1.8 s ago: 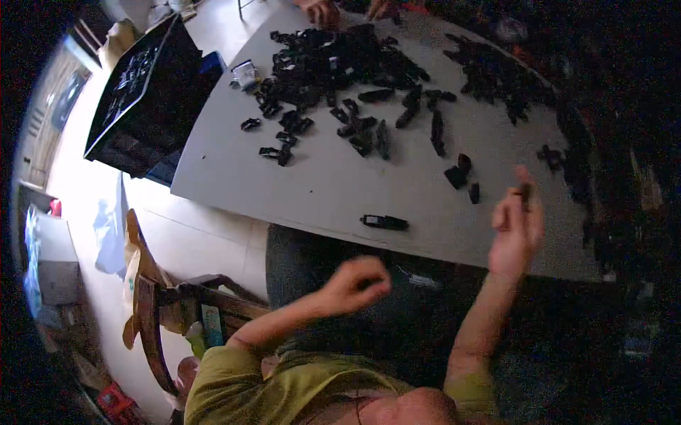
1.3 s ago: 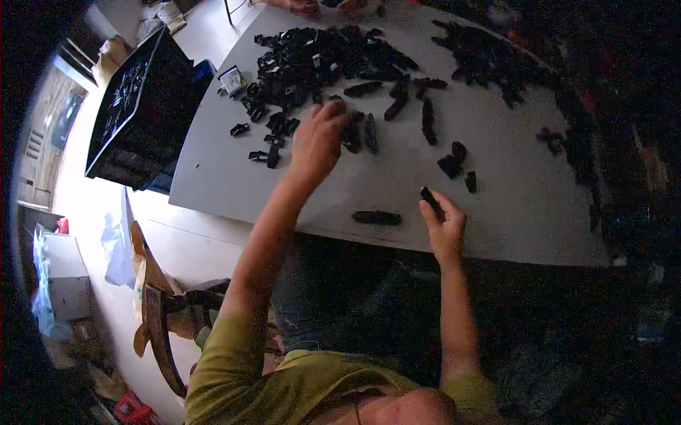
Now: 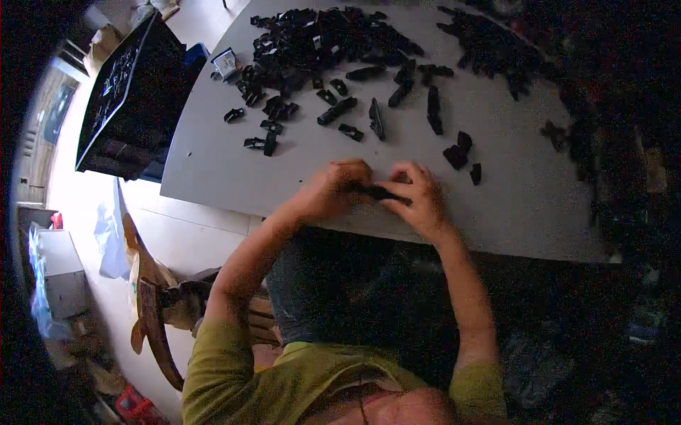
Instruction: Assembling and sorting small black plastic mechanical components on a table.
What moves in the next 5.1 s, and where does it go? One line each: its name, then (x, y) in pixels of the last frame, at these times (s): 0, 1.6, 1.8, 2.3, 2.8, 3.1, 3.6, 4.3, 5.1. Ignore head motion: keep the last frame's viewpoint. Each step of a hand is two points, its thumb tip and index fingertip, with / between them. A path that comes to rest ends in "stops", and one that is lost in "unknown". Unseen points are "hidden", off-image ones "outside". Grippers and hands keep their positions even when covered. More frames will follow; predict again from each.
long black plastic housing: (368, 191) (380, 231) stops
long black plastic housing: (337, 110) (377, 190) (378, 194) (384, 202) stops
long black plastic housing: (377, 119) (377, 119) (377, 119) (377, 122) (397, 177) (392, 183) (395, 191) stops
long black plastic housing: (365, 73) (365, 73) (365, 73) (365, 73) (365, 73) (365, 73) (373, 73) (397, 151) (401, 170)
small black plastic clip: (351, 132) (414, 193) (406, 197) hidden hidden hidden hidden hidden hidden
small black plastic cap: (476, 173) (476, 173) (476, 173) (472, 176) (428, 189) (419, 187) hidden hidden hidden
small black plastic cap: (454, 157) (454, 157) (454, 157) (454, 157) (454, 157) (454, 157) (464, 165) (437, 172) (425, 182)
left hand: (364, 200)/(367, 183) (364, 197)/(365, 186) (368, 198)/(371, 188) (366, 122)/(374, 107) (383, 176)/(392, 168) (385, 183)/(393, 175) (371, 86)/(373, 61) (399, 159)/(398, 141) (390, 176)/(395, 163)
right hand: (388, 199)/(384, 183) (402, 200)/(405, 183) (394, 200)/(398, 186) (462, 174)/(476, 166) (413, 191)/(421, 174) (410, 187)/(418, 171) (454, 168)/(456, 162) (428, 172)/(434, 163) (415, 185)/(418, 168)

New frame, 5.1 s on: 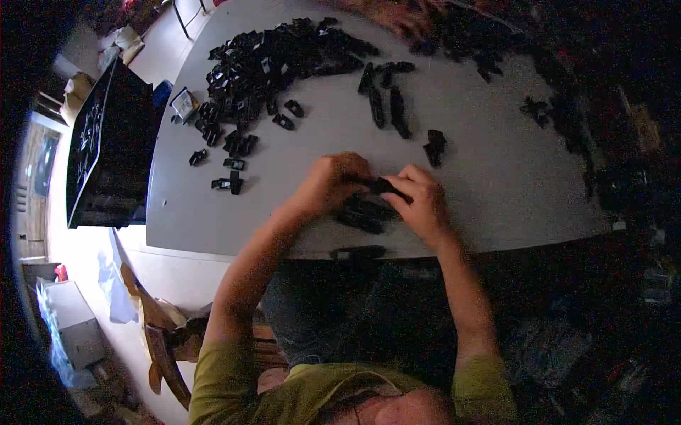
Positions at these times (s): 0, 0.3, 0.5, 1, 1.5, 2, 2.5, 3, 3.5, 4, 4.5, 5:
long black plastic housing: (377, 108) (377, 108) (377, 108) (377, 108) (377, 108) (377, 108) (369, 111) (367, 142) (371, 140) (375, 152) (375, 166) (375, 166)
long black plastic housing: (399, 113) (399, 113) (399, 113) (399, 113) (399, 113) (399, 113) (399, 113) (399, 113) (399, 113) (399, 113) (374, 112) (373, 140)
small black plastic cap: (397, 192) (407, 194) (402, 188) (395, 173) hidden hidden hidden hidden hidden hidden hidden hidden
small black plastic cap: (433, 155) (433, 155) (433, 155) (433, 155) (432, 157) (428, 112) (398, 133) (412, 131) (406, 141) hidden hidden hidden
small black plastic cap: (436, 139) (436, 139) (436, 139) (436, 139) (436, 139) (436, 139) (436, 139) (436, 139) (436, 139) (434, 110) (429, 116) (402, 129)
left hand: (361, 190)/(364, 176) (360, 192)/(364, 177) (357, 184)/(361, 171) (359, 176)/(359, 164) (367, 180)/(368, 167) (366, 187)/(367, 173) (372, 124)/(370, 102) (366, 150)/(371, 130) (363, 150)/(363, 137) (365, 151)/(368, 140) (375, 125)/(376, 105) (366, 145)/(368, 132)
right hand: (389, 195)/(389, 176) (397, 196)/(399, 179) (393, 190)/(396, 171) (384, 173)/(386, 154) (424, 155)/(431, 142) (422, 112)/(423, 95) (395, 133)/(394, 121) (403, 134)/(406, 123) (398, 146)/(400, 132) (424, 116)/(428, 103) (425, 121)/(433, 112) (400, 134)/(400, 121)

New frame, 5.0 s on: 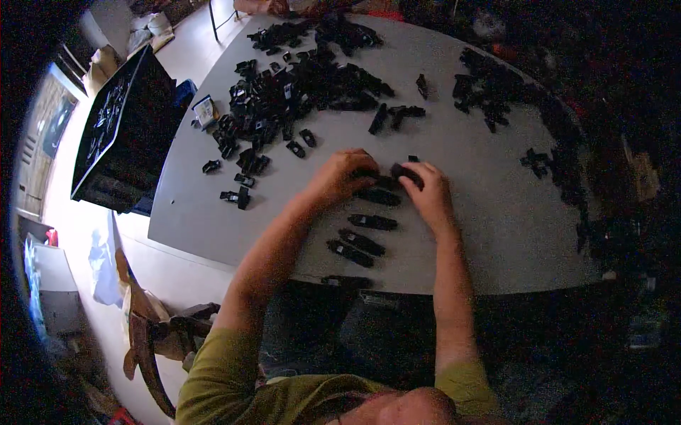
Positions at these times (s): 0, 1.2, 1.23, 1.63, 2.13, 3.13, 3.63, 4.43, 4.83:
long black plastic housing: (378, 180) (383, 200) stops
long black plastic housing: (378, 118) (378, 118) (378, 118) (377, 128) (380, 173) (386, 189) stops
long black plastic housing: (408, 112) (408, 112) (408, 112) (408, 112) (408, 112) (404, 149) (396, 168) (393, 168) (396, 175)
small black plastic cap: (413, 160) (412, 156) (418, 153) (422, 156) (412, 178) hidden hidden hidden hidden
small black plastic cap: hidden hidden hidden hidden (428, 156) (429, 154) (424, 175) (416, 174) hidden
left hand: (371, 183)/(374, 171) (380, 151)/(382, 140) (382, 142)/(383, 130) (376, 138)/(373, 120) (369, 179)/(371, 167) (388, 152)/(391, 142) (386, 173)/(390, 162) (392, 175)/(392, 165) (381, 152)/(384, 144)
right hand: (404, 177)/(405, 164) (413, 161)/(413, 149) (417, 159)/(416, 147) (421, 160)/(418, 153) (402, 181)/(404, 167) (430, 154)/(425, 142) (417, 177)/(423, 166) (408, 177)/(413, 168) (398, 184)/(405, 166)

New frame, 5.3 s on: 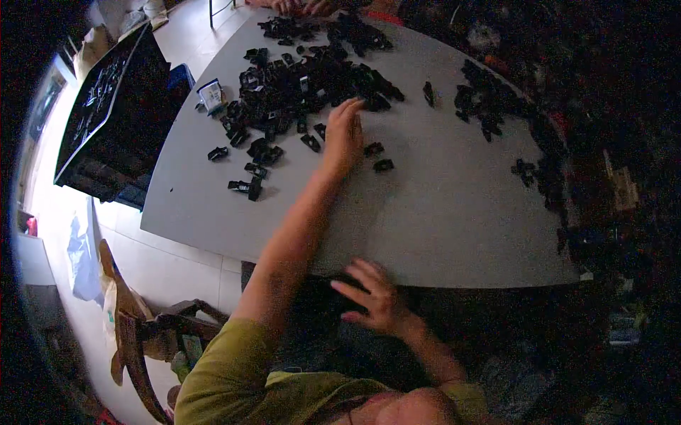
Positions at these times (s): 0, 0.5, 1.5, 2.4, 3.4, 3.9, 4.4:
long black plastic housing: (370, 104) (363, 108) (374, 130) (388, 164) (389, 184) stops
long black plastic housing: hidden hidden hidden hidden (367, 124) (377, 160) (383, 162)
small black plastic cap: (383, 166) (380, 166) (405, 167) (398, 173) hidden hidden hidden
small black plastic cap: (373, 150) (373, 150) (373, 150) (373, 150) (411, 149) (409, 162) (413, 167)
left hand: (360, 120)/(362, 106) (361, 139)/(365, 104) (373, 139)/(367, 117) (374, 172)/(376, 159) (378, 126)/(378, 115) (375, 163)/(371, 152) (378, 167)/(374, 157)
right hand: (348, 301)/(343, 276) (384, 174)/(382, 154) (402, 170)/(412, 162) (389, 175)/(394, 163) (403, 150)/(408, 143) (398, 163)/(403, 151) (403, 173)/(406, 163)

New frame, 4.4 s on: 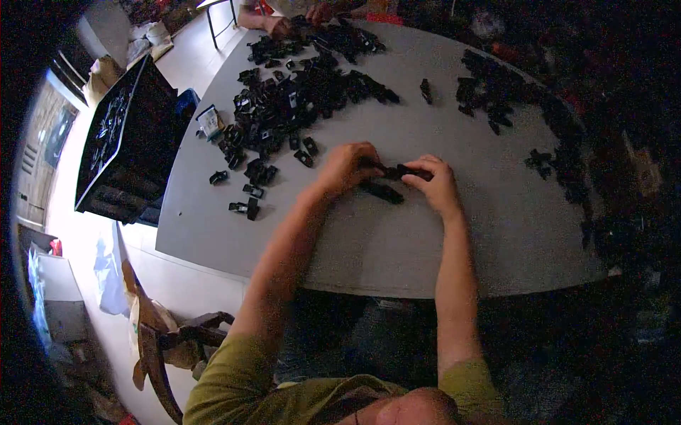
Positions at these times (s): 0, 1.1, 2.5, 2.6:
long black plastic housing: (383, 170) (391, 174) (400, 179) (403, 179)
left hand: (377, 176)/(373, 165) (387, 179)/(382, 166) (394, 187)/(399, 172) (398, 191)/(403, 175)
right hand: (405, 180)/(408, 169) (411, 178)/(418, 171) (414, 164)/(414, 148) (418, 148)/(419, 130)

